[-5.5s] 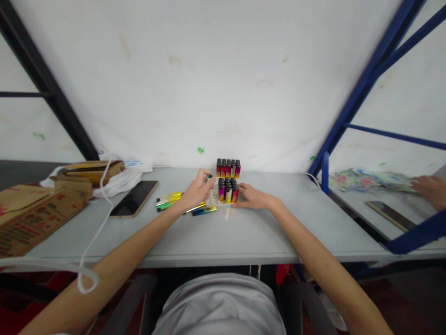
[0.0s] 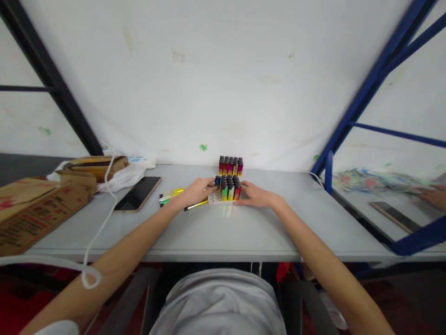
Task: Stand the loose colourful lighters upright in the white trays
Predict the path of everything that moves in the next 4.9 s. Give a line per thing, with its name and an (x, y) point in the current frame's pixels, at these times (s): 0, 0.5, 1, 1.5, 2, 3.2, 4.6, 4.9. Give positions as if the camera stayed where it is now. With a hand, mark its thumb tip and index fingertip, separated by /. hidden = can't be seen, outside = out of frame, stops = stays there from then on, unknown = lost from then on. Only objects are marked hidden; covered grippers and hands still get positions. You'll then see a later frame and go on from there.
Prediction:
red and yellow lighter: hidden (196, 190) (196, 190) (202, 177) (208, 180) (202, 173) (208, 184) (210, 178)
left hand: (219, 187)/(221, 184) (191, 184)/(192, 182) (199, 190)/(198, 192) (208, 175)/(205, 174) (216, 174)/(217, 177) (212, 171)/(201, 182) (212, 173)/(213, 184) (217, 176)/(217, 179)

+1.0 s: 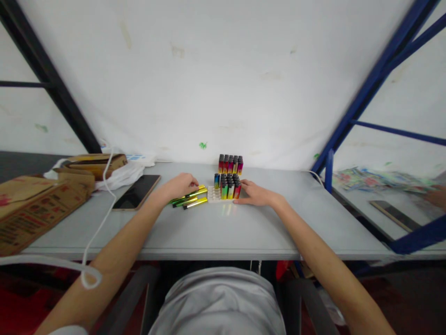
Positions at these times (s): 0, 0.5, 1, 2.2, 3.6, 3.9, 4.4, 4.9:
red and yellow lighter: (195, 188) (202, 176) (207, 178) (202, 171) (207, 182) (209, 177) (215, 182) (216, 183)
left hand: (199, 188)/(198, 191) (207, 173)/(205, 172) (216, 172)/(217, 175) (211, 169)/(201, 180) (212, 171)/(213, 182) (216, 174)/(217, 178) (219, 182)/(220, 177) (218, 178)/(217, 183)

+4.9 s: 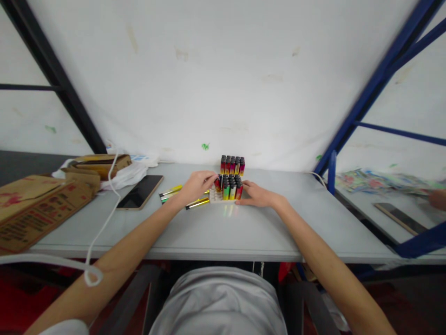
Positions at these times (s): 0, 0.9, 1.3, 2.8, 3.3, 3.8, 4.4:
silver and gold lighter: (198, 204) (198, 204) (198, 204) (194, 175) (202, 178) (204, 181) (210, 180)
left hand: (220, 178)/(219, 184) (217, 176)/(217, 181) (211, 188)/(200, 195) (202, 160)/(201, 172) (208, 164)/(201, 183) (209, 171)/(200, 183) (217, 169)/(219, 176)

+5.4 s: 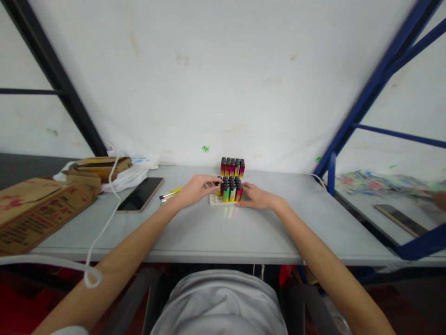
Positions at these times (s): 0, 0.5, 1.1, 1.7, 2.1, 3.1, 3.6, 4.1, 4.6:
silver and gold lighter: (171, 194) (173, 193) (174, 192) (186, 165) (197, 172) (202, 178) (203, 179) (215, 186) (218, 191)
left hand: (220, 188)/(224, 185) (191, 179)/(190, 180) (179, 193)/(179, 191) (197, 168)/(191, 165) (207, 172)/(200, 172) (208, 168)/(201, 182) (209, 170)/(203, 183) (223, 181)/(220, 184) (220, 189)/(222, 190)

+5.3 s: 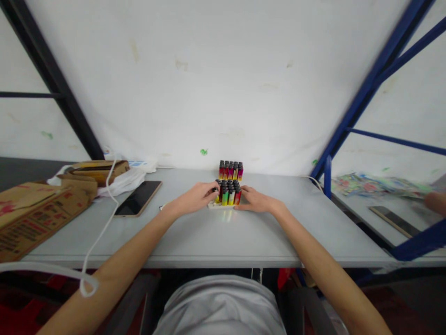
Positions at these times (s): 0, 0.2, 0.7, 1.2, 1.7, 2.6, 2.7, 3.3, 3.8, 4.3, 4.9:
green and yellow lighter: (199, 194) (199, 194) (199, 194) (197, 192) (188, 179) (200, 188) (200, 188) (199, 187) (206, 187) (217, 195) (217, 195)
left hand: (220, 193)/(220, 195) (221, 195)/(223, 194) (199, 185)/(197, 188) (196, 194)/(193, 192) (196, 170)/(193, 170) (203, 182)/(198, 191) (204, 184)/(199, 192) (204, 182)/(200, 191) (213, 180)/(212, 185) (219, 195)/(219, 190) (221, 198)/(220, 187)

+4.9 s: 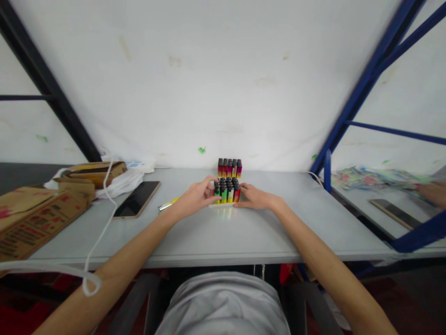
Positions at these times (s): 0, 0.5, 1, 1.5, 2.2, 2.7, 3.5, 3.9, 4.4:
silver and gold lighter: (172, 203) (172, 203) (175, 202) (184, 177) (202, 181) hidden hidden (202, 186) (207, 183)
left hand: (220, 196)/(219, 185) (182, 195)/(180, 196) (178, 204)/(178, 199) (190, 179)/(190, 174) (209, 170)/(203, 182) unknown

